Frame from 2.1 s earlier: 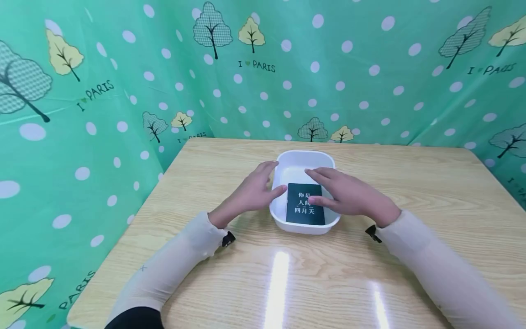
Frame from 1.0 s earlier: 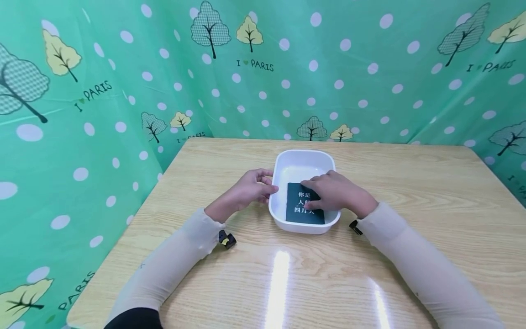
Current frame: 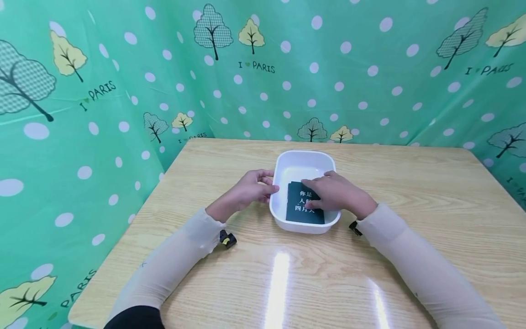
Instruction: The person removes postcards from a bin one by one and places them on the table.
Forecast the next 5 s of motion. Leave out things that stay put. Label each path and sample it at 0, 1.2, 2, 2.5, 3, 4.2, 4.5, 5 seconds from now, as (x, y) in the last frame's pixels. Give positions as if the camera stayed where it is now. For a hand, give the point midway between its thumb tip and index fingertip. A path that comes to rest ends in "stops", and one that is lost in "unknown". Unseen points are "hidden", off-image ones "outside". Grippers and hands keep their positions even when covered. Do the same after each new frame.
dark green postcard with large white text 你是人间四月天: (306, 202) (306, 197) (347, 163) (367, 162) (363, 183) (360, 194) stops
right hand: (301, 195) (307, 175) (359, 134) (381, 133) (366, 159) (358, 176) stops

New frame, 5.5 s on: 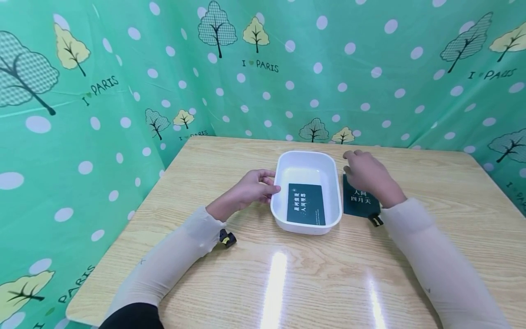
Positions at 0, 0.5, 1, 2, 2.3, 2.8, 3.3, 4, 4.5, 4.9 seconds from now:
dark green postcard with sideways text 星河滚烫 人间理想: (306, 204) (306, 204) (306, 204) (306, 203) (305, 203) (306, 201) (305, 198) (313, 184) (345, 142) (372, 137)
right hand: (345, 162) (314, 174) (301, 191) (299, 201) (298, 197) (298, 190) (302, 180) (321, 159) (365, 124) (396, 118)

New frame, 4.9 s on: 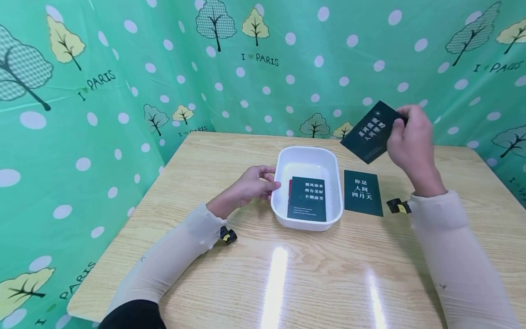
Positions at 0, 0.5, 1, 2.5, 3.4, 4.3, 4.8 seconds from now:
dark green postcard with sideways text 星河滚烫 人间理想: (374, 133) (373, 165) (365, 183) (361, 193) stops
right hand: (399, 113) (388, 138) (373, 162) (361, 176) (331, 152) (302, 183) (302, 193)

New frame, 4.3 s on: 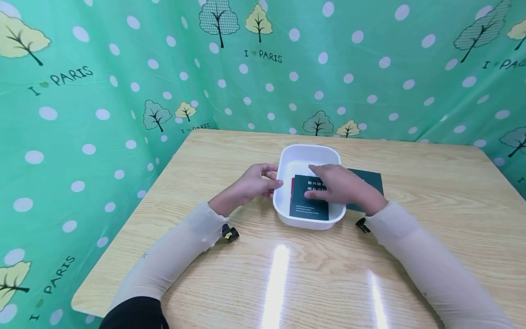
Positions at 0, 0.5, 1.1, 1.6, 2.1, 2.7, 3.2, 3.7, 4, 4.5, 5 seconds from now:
dark green postcard with text 微风徐来 所有美好 不期而至: (310, 197) (310, 198) (309, 197) (309, 193) (306, 192) (306, 192) (317, 171) (345, 149) (361, 144) (376, 151) (373, 175)
right hand: (305, 182) (304, 192) (304, 191) (304, 186) (303, 176) (306, 170) (325, 148) (361, 124) (381, 116) (392, 123) (376, 145)

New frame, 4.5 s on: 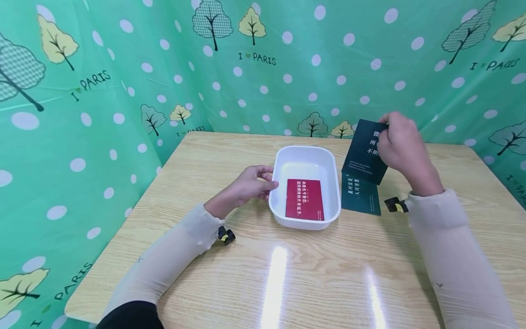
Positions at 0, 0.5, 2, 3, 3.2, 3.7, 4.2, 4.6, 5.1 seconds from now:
dark green postcard with text 微风徐来 所有美好 不期而至: (368, 152) (366, 175) (359, 191) stops
right hand: (384, 123) (369, 145) (357, 174) (357, 175) (355, 164) (339, 151) (309, 171) (300, 184) (297, 194)

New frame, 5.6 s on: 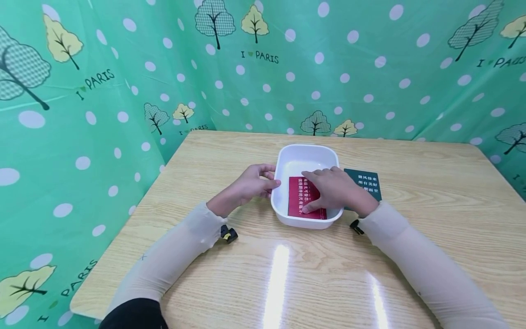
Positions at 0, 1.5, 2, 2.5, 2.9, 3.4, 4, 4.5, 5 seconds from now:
red postcard with white text: (307, 198) (307, 188) (317, 170) (358, 144) (376, 144) (374, 167) (365, 185) (364, 190) (362, 190)
right hand: (300, 193) (308, 167) (324, 149) (371, 119) (391, 117) (380, 140) (366, 163) (362, 170) (359, 172)

